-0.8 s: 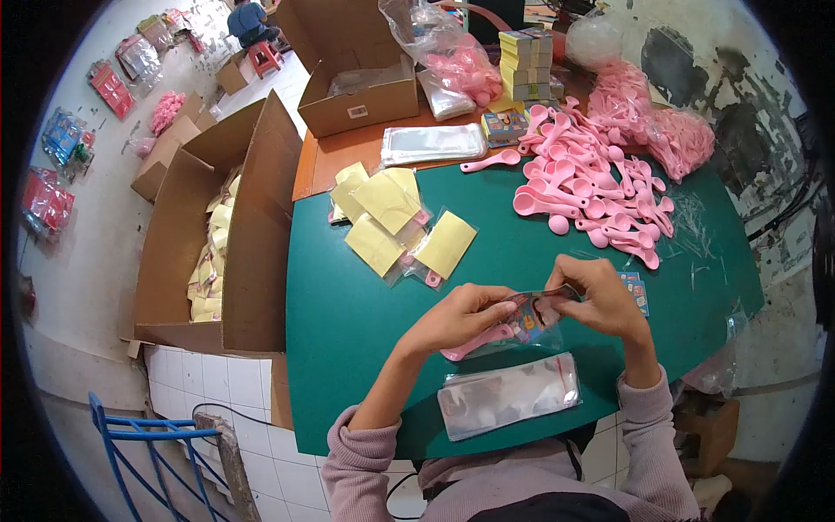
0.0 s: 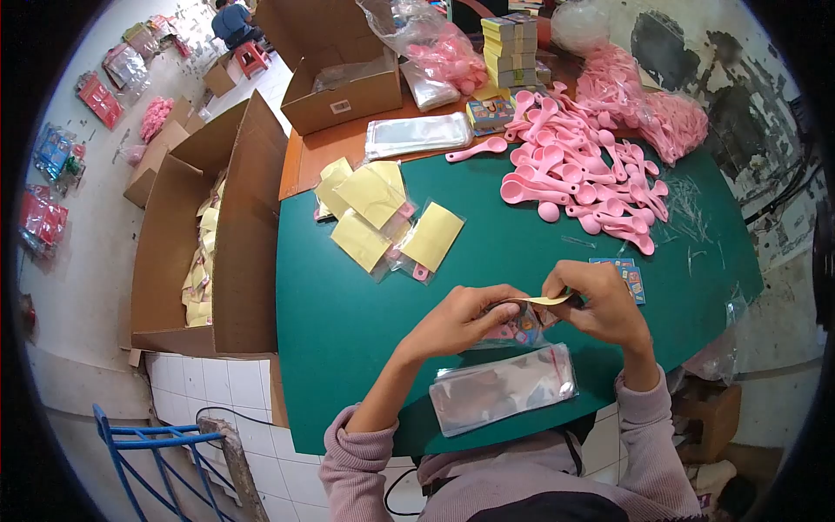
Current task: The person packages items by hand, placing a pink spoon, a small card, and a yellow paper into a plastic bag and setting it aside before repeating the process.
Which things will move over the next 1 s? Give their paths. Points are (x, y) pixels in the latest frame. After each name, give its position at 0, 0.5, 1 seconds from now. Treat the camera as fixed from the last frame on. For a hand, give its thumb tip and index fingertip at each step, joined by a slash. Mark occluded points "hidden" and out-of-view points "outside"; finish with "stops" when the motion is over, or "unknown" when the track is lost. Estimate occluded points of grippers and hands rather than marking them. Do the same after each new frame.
printed card with yellow back: (536, 308) (531, 309) (513, 303)
left hand: (516, 306)/(522, 303) (518, 306)/(529, 307) (483, 319)/(479, 287)
right hand: (553, 308)/(557, 294) (542, 317)/(548, 300) (524, 303)/(521, 290)

